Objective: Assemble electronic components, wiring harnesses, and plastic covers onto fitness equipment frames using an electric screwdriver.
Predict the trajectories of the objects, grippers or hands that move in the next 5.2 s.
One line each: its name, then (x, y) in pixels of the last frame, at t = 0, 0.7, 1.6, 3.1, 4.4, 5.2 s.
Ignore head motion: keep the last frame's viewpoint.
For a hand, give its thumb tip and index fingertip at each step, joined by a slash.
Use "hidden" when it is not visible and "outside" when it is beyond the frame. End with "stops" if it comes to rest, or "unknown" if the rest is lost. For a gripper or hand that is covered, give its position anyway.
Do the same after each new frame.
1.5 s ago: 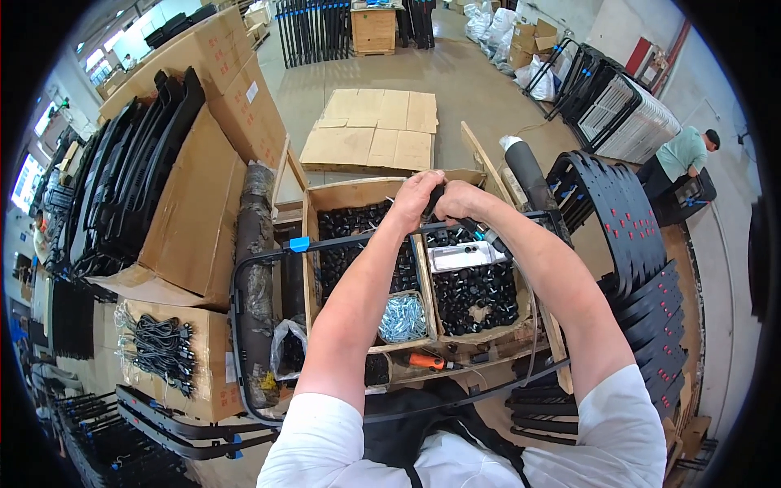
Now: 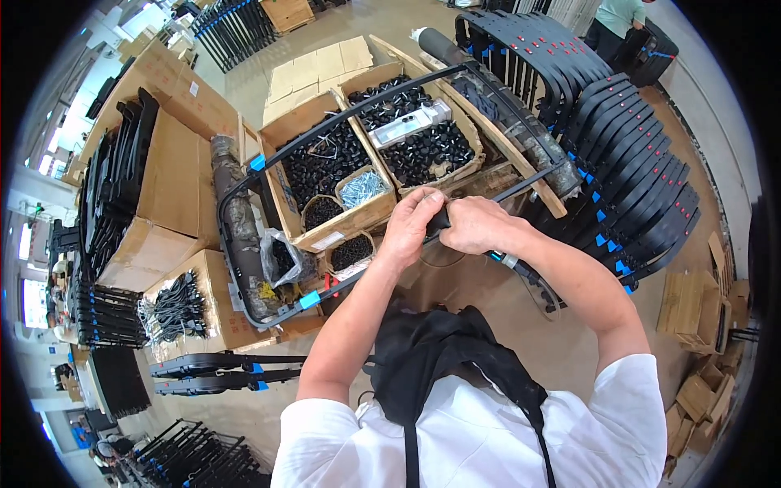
black pneumatic drill: (442, 220) (440, 228) (438, 198) (289, 213) (286, 215) (298, 208)
left hand: (438, 195)/(445, 199) (435, 206)/(441, 207) (437, 183)/(441, 185) (280, 199)/(284, 213) (282, 201)/(279, 215) (292, 193)/(286, 209)
right hand: (452, 235)/(466, 235) (449, 240)/(462, 241) (442, 228)/(449, 211) (298, 225)/(288, 196) (297, 228)/(289, 210) (309, 219)/(301, 196)

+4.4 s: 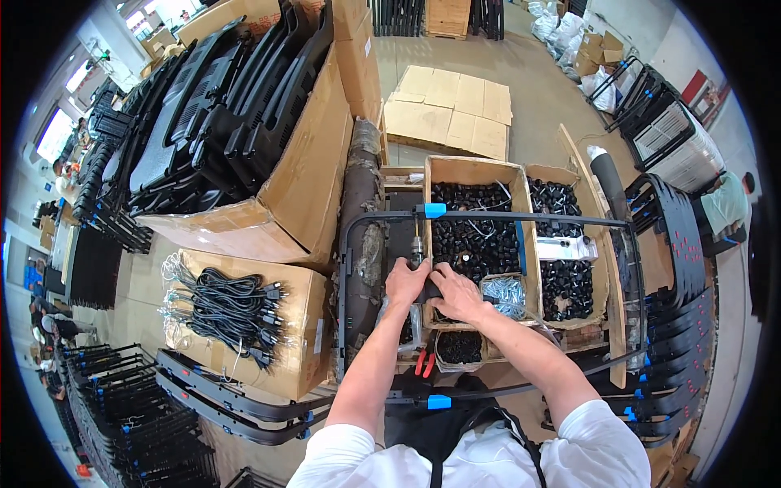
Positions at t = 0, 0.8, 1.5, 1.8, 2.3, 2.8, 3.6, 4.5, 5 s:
black pneumatic drill: (425, 278) (443, 281) (444, 273) (442, 270) (442, 273) (442, 279) (432, 448) (424, 430) (424, 426)
left hand: (428, 261)/(407, 266) (445, 262)/(423, 269) (446, 255)/(423, 259) (445, 252)/(422, 254) (446, 256)/(423, 259) (447, 260)/(424, 263) (429, 434)/(428, 436) (422, 413)/(415, 416) (423, 408)/(415, 409)
right hand: (434, 303)/(434, 278) (452, 302)/(455, 273) (450, 294)/(454, 256) (450, 292)/(451, 259) (450, 296)/(450, 270) (452, 302)/(451, 276) (446, 465)/(442, 443) (430, 450)/(436, 421) (431, 447)/(439, 414)

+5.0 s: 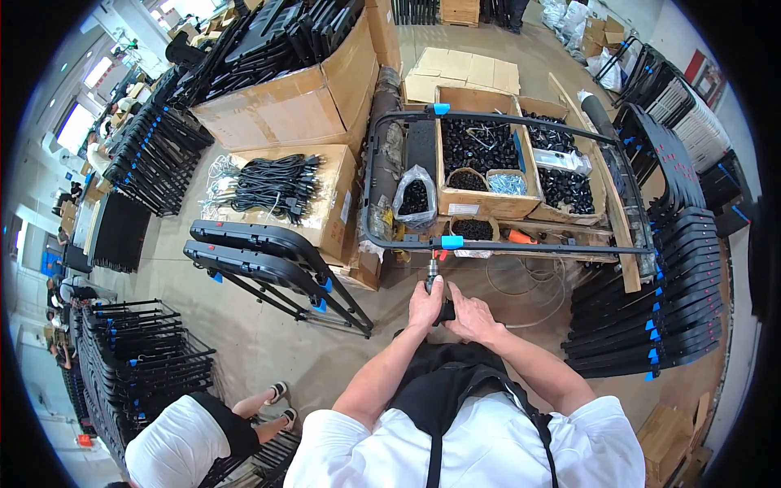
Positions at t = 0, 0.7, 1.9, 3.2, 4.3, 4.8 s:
black pneumatic drill: (441, 303) (439, 306) (456, 306) (454, 306) (595, 252) (602, 236)
left hand: (439, 278)/(432, 289) (437, 282)/(431, 295) (453, 283)/(446, 296) (453, 283)/(445, 294) (561, 212)/(559, 214) (560, 208)/(555, 200)
right hand: (448, 326)/(455, 285) (445, 330)/(446, 306) (463, 329)/(468, 295) (463, 330)/(463, 305) (582, 281)/(593, 267) (587, 278)/(587, 271)

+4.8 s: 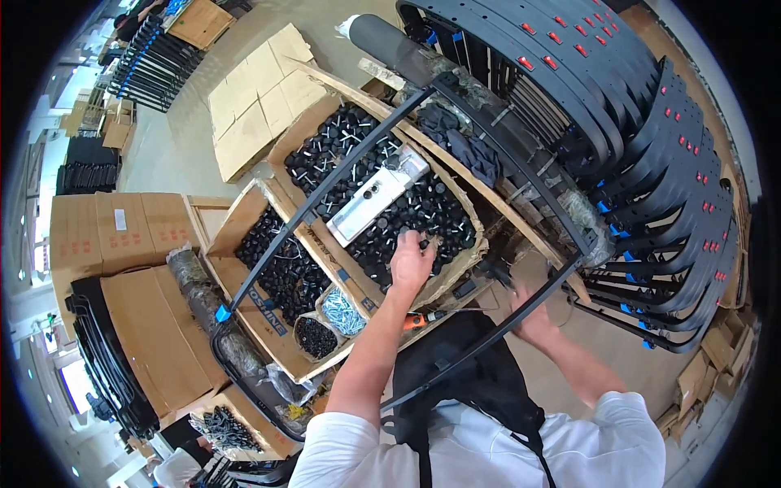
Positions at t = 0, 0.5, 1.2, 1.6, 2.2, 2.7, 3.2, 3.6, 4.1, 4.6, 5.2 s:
black threaded foot knob: (422, 243) (389, 189) (412, 83) (418, 84) (412, 81) (426, 85) stops
black threaded foot knob: hidden (412, 233) (479, 265) (533, 276) (591, 261) (588, 270) (587, 263) (587, 265) (589, 265) (598, 280) (590, 275)
left hand: (430, 246)/(417, 239) (389, 185)/(389, 181) (420, 79)/(415, 76) (422, 83)/(420, 75) (415, 85)/(412, 67) (425, 85)/(430, 75) (427, 83)/(428, 75) (430, 85)/(428, 76) (426, 81)/(427, 72) (432, 86)/(432, 79) (431, 85)/(428, 74)
right hand: (511, 313)/(509, 297) (425, 238)/(426, 235) (480, 276)/(472, 260) (534, 288)/(529, 271) (589, 273)/(594, 255) (589, 283)/(589, 264) (583, 267)/(592, 256) (584, 267)/(596, 258) (582, 258)/(602, 265) (594, 297)/(605, 285) (596, 296)/(604, 290)

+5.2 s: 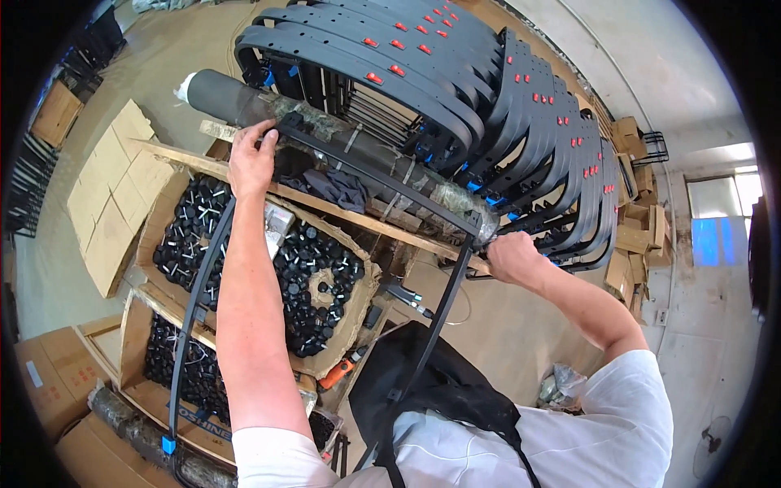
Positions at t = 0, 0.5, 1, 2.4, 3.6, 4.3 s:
black metal frame with blue clips: (199, 283) (196, 304) (192, 305) (188, 321) (177, 335) (178, 336)
black threaded foot knob: (267, 134) (283, 131) hidden hidden hidden hidden
left hand: (273, 132)/(268, 121) (269, 137)/(234, 108) (279, 138)/(273, 117) outside outside outside
right hand: (498, 265)/(503, 256) (478, 243)/(496, 245) (467, 244)/(486, 247) (310, 107)/(312, 103) (380, 150)/(390, 136) (227, 247)/(219, 239)

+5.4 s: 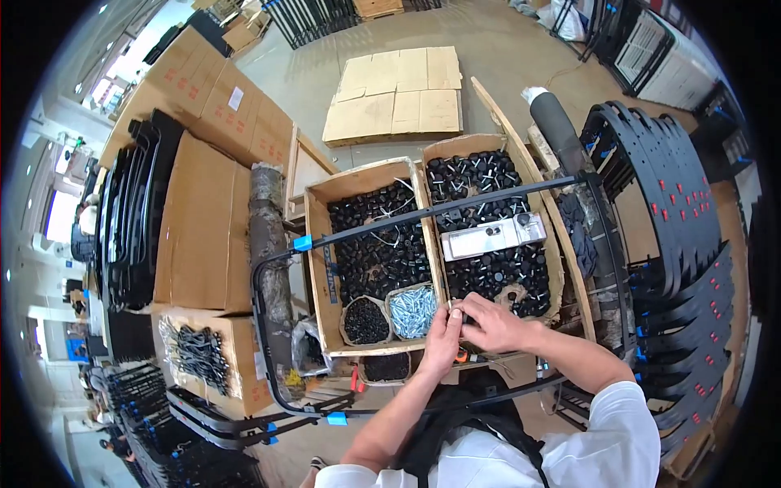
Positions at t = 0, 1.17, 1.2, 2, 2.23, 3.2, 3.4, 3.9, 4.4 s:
black threaded foot knob: (449, 310) (406, 393) (406, 394) (448, 398) (465, 399) (469, 401) (471, 402) (474, 402) (478, 404)
black threaded foot knob: (465, 314) (428, 185) (428, 184) (420, 185) (422, 189) (429, 184) (429, 187) (427, 188) (434, 186)
left hand: (454, 312)/(454, 301) (407, 400)/(407, 385) (406, 401)/(406, 386) (448, 405)/(445, 386) (466, 409)/(465, 391) (472, 412)/(478, 398) (473, 414)/(480, 402) (484, 413)/(484, 403) (481, 410)/(488, 398)
right hand: (463, 327)/(455, 311) (422, 191)/(439, 187) (423, 190)/(441, 186) (423, 195)/(430, 189) (430, 197)/(429, 189) (434, 196)/(444, 187) (429, 192)/(440, 182) (423, 190)/(439, 180) (451, 190)/(451, 182)

